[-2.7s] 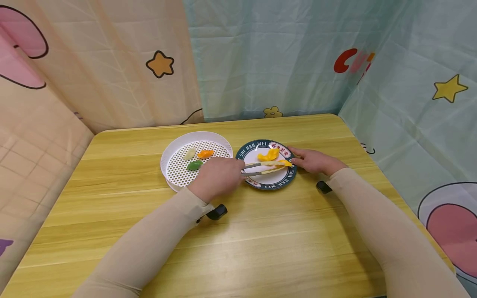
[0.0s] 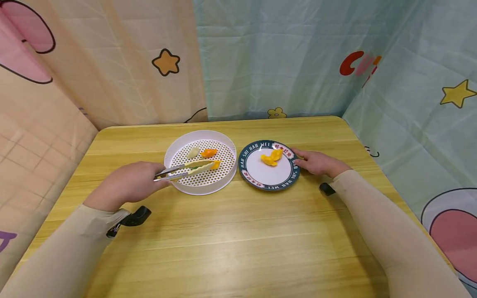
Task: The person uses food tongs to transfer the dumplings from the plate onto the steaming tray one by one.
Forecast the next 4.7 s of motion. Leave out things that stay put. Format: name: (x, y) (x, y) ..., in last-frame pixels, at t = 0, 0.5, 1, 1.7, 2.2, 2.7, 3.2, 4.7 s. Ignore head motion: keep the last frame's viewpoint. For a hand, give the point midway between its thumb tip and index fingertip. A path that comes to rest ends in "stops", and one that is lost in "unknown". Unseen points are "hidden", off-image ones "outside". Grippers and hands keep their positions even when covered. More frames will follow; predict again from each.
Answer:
food tongs with cream tips: (183, 171) (183, 170) (189, 161) (242, 159) (245, 160) (251, 156) (252, 160) (250, 168)
left hand: (166, 182) (167, 181) (172, 176) (224, 174) (228, 174) (233, 172) (235, 173) (241, 189)

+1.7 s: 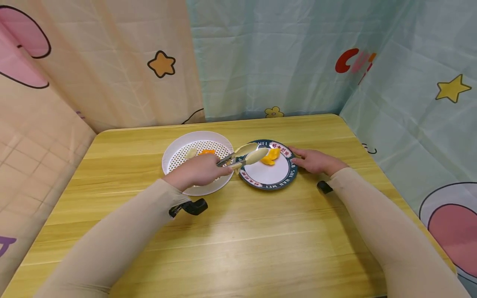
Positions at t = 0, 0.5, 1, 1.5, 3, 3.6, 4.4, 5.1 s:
food tongs with cream tips: (238, 159) (242, 159) (248, 156) (249, 160) (247, 168) (251, 176) stops
left hand: (221, 174) (225, 174) (230, 172) (232, 174) (239, 189) (240, 199) stops

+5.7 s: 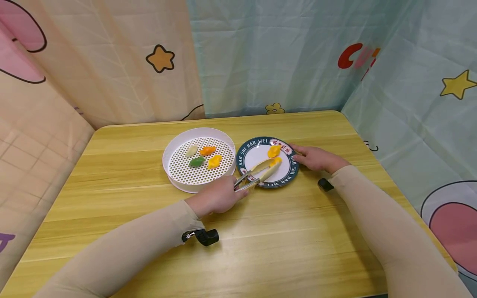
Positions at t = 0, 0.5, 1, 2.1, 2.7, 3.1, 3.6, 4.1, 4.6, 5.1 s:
food tongs with cream tips: (252, 176) (251, 177) (250, 177) (246, 177) (243, 176) (242, 174) (219, 164) (195, 160) (198, 161) (198, 163)
yellow dumpling: (274, 162) (275, 163) (274, 164) (269, 165) (267, 164) (269, 161) (248, 147) (221, 145) (221, 150) (220, 153)
left hand: (240, 196) (238, 196) (237, 196) (232, 194) (229, 192) (226, 191) (203, 184) (179, 177) (183, 173) (184, 174)

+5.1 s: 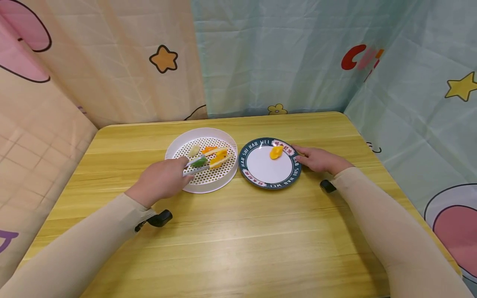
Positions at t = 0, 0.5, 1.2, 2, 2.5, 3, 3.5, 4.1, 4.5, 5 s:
food tongs with cream tips: (200, 163) (196, 162) (198, 161) (199, 157) (206, 153) (251, 155) (261, 160) (262, 162) (263, 164) (260, 160)
left hand: (186, 173) (182, 174) (183, 172) (185, 167) (192, 170) (237, 173) (250, 178) (252, 179) (251, 179) (246, 178)

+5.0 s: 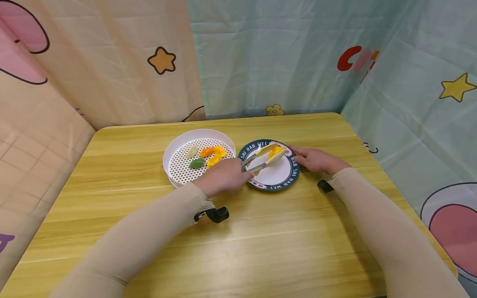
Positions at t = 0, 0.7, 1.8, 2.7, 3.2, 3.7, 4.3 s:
food tongs with cream tips: (258, 161) (190, 173) (180, 175) (248, 174) (251, 178) (254, 175) (255, 173)
yellow dumpling: (277, 151) (215, 173) stops
left hand: (244, 179) (178, 194) (166, 197) (237, 196) (242, 199) (244, 194) (246, 189)

